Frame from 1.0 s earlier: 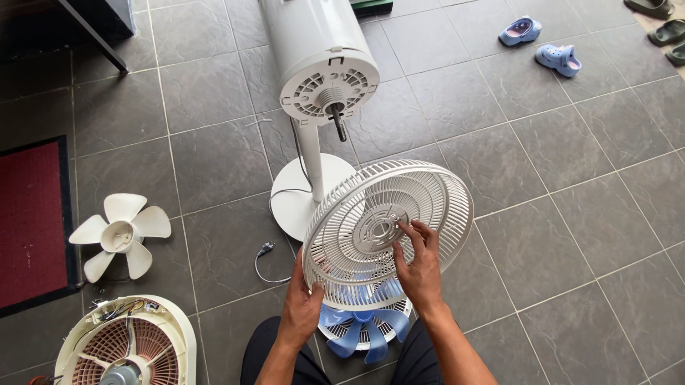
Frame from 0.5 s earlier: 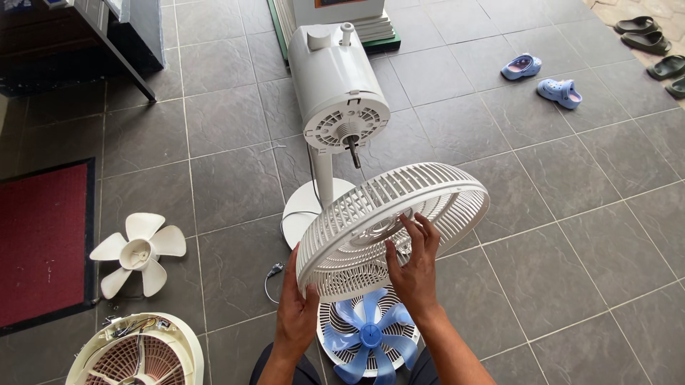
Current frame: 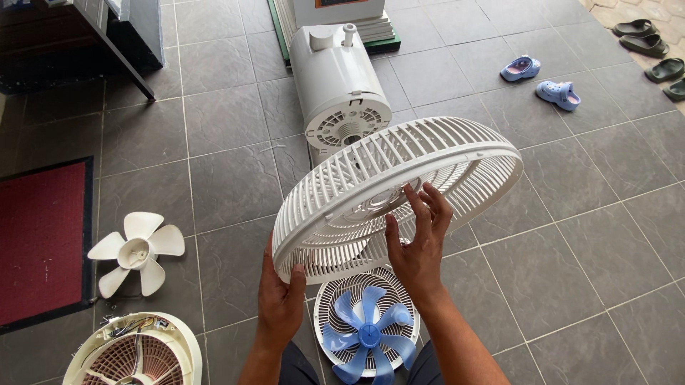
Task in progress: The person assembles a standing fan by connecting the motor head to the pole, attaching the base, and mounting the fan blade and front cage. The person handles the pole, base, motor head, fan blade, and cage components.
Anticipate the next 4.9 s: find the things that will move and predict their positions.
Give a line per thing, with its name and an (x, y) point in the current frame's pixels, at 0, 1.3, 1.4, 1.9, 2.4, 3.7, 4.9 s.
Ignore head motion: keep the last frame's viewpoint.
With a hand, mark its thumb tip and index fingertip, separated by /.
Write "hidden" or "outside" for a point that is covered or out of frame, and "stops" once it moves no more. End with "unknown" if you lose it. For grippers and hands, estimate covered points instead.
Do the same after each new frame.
white rear fan cage: (390, 197) (361, 136) (362, 135) (360, 133) stops
left hand: (299, 266)/(281, 231) (265, 217)/(261, 204) (265, 216)/(263, 204) (256, 208)/(247, 188) (250, 200)/(237, 174) (251, 201)/(240, 177) (248, 201)/(233, 176)
right hand: (388, 217)/(406, 188) (368, 176)/(380, 141) (368, 177)/(380, 140) (367, 175)/(377, 139) (365, 174)/(374, 138) (367, 175)/(378, 140) (368, 181)/(375, 144)

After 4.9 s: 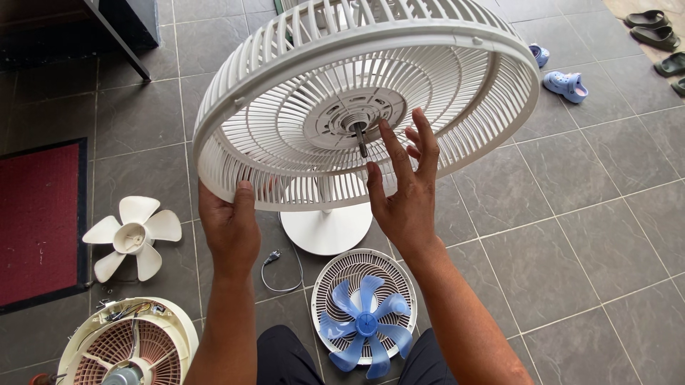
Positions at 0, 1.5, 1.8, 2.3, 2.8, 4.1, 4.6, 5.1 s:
left hand: (245, 184)/(229, 156) (211, 145)/(197, 102) (210, 138)/(200, 92) (208, 111)/(203, 75) (210, 127)/(199, 95) (225, 159)/(211, 132) (230, 163)/(207, 134) (345, 324)/(336, 317)
right hand: (372, 164)/(380, 124) (422, 188)/(425, 170) (447, 162)/(507, 143) (446, 158)/(496, 127) (451, 139)/(496, 108) (441, 139)/(478, 104) (441, 154)/(475, 119) (371, 351)/(365, 319)

